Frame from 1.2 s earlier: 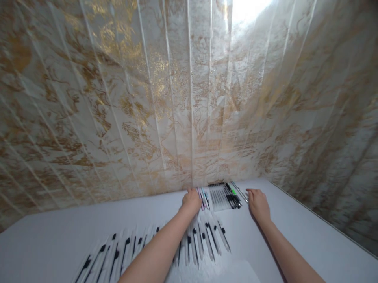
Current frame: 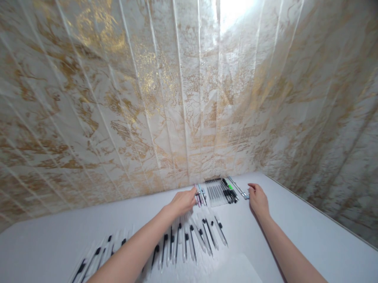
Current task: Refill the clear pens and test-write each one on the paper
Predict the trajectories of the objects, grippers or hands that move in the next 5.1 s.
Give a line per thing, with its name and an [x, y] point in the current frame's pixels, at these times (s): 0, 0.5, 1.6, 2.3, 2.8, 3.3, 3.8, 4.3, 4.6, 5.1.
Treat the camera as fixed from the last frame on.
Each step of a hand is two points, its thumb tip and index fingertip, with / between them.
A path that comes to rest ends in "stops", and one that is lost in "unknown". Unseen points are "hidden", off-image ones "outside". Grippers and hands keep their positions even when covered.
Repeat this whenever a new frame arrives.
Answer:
white pen barrel: hidden hidden [199, 232] [178, 263] outside [183, 236] [171, 240] [157, 259] [157, 261] [158, 265]
black ink refill: hidden hidden [159, 276] outside hidden hidden hidden hidden hidden hidden
small clear pen tip: hidden hidden hidden hidden outside [146, 280] [133, 248] [121, 255] [119, 259] [118, 256]
left hand: [197, 201]/[195, 195] [199, 203]/[197, 200] outside/[164, 277] outside outside [166, 248]/[170, 243] [137, 237]/[138, 223] [129, 239]/[124, 231] [126, 238]/[126, 234] [137, 243]/[139, 235]
right hand: [247, 185]/[248, 184] [249, 184]/[249, 184] [223, 203]/[222, 210] [204, 229]/[207, 230] [195, 259]/[197, 257] [199, 238]/[199, 234] [191, 244]/[194, 241] [182, 257]/[188, 256] [183, 255]/[190, 255] [187, 256]/[191, 258]

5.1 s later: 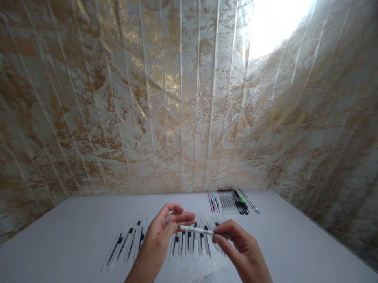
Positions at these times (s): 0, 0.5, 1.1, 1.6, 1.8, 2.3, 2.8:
white pen barrel: [200, 231] [202, 221] [214, 210] [215, 209] [209, 214] [202, 221] [201, 227]
small clear pen tip: [169, 222] hidden hidden hidden [177, 217] [180, 214] hidden
left hand: [181, 217]/[181, 213] [169, 210]/[170, 199] outside/[186, 270] unknown
right hand: [215, 234]/[215, 239] [214, 227]/[213, 231] [226, 219]/[225, 219] [228, 218]/[228, 219] [225, 221]/[224, 223] [220, 228]/[220, 231] [220, 226]/[218, 245]

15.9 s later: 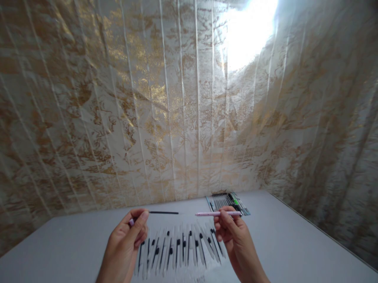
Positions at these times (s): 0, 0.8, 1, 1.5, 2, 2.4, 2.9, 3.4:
pink pen barrel: [218, 214] [202, 222] [201, 227] [197, 234] [185, 226] [187, 227] [189, 228] [192, 230]
black ink refill: [162, 212] [178, 213] hidden hidden hidden hidden hidden hidden
small pink pen tip: [132, 222] [157, 225] [156, 225] [165, 225] [158, 224] [160, 225] [162, 227] [163, 229]
left hand: [148, 211]/[146, 215] [167, 222]/[167, 213] [165, 226]/[165, 214] [170, 224]/[169, 215] [168, 219]/[164, 214] [168, 220]/[164, 215] [172, 221]/[167, 216] [172, 221]/[166, 214]
right hand: [222, 211]/[222, 213] [203, 226]/[204, 224] [201, 229]/[204, 231] [196, 236]/[199, 241] [205, 224]/[208, 238] [206, 223]/[209, 241] [206, 225]/[206, 231] [201, 232]/[206, 238]

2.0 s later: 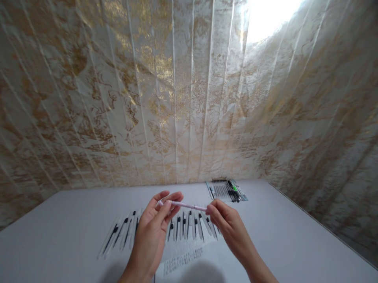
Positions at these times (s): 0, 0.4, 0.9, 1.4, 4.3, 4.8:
pink pen barrel: [188, 206] [189, 207] [192, 208] [194, 210] [227, 250] [226, 249]
small pink pen tip: [162, 203] [163, 204] [166, 206] [167, 207] [207, 253] [207, 252]
right hand: [207, 206]/[209, 218] [208, 205]/[210, 220] [209, 207]/[207, 212] [204, 212]/[207, 218] [208, 252]/[211, 258] [206, 253]/[211, 260]

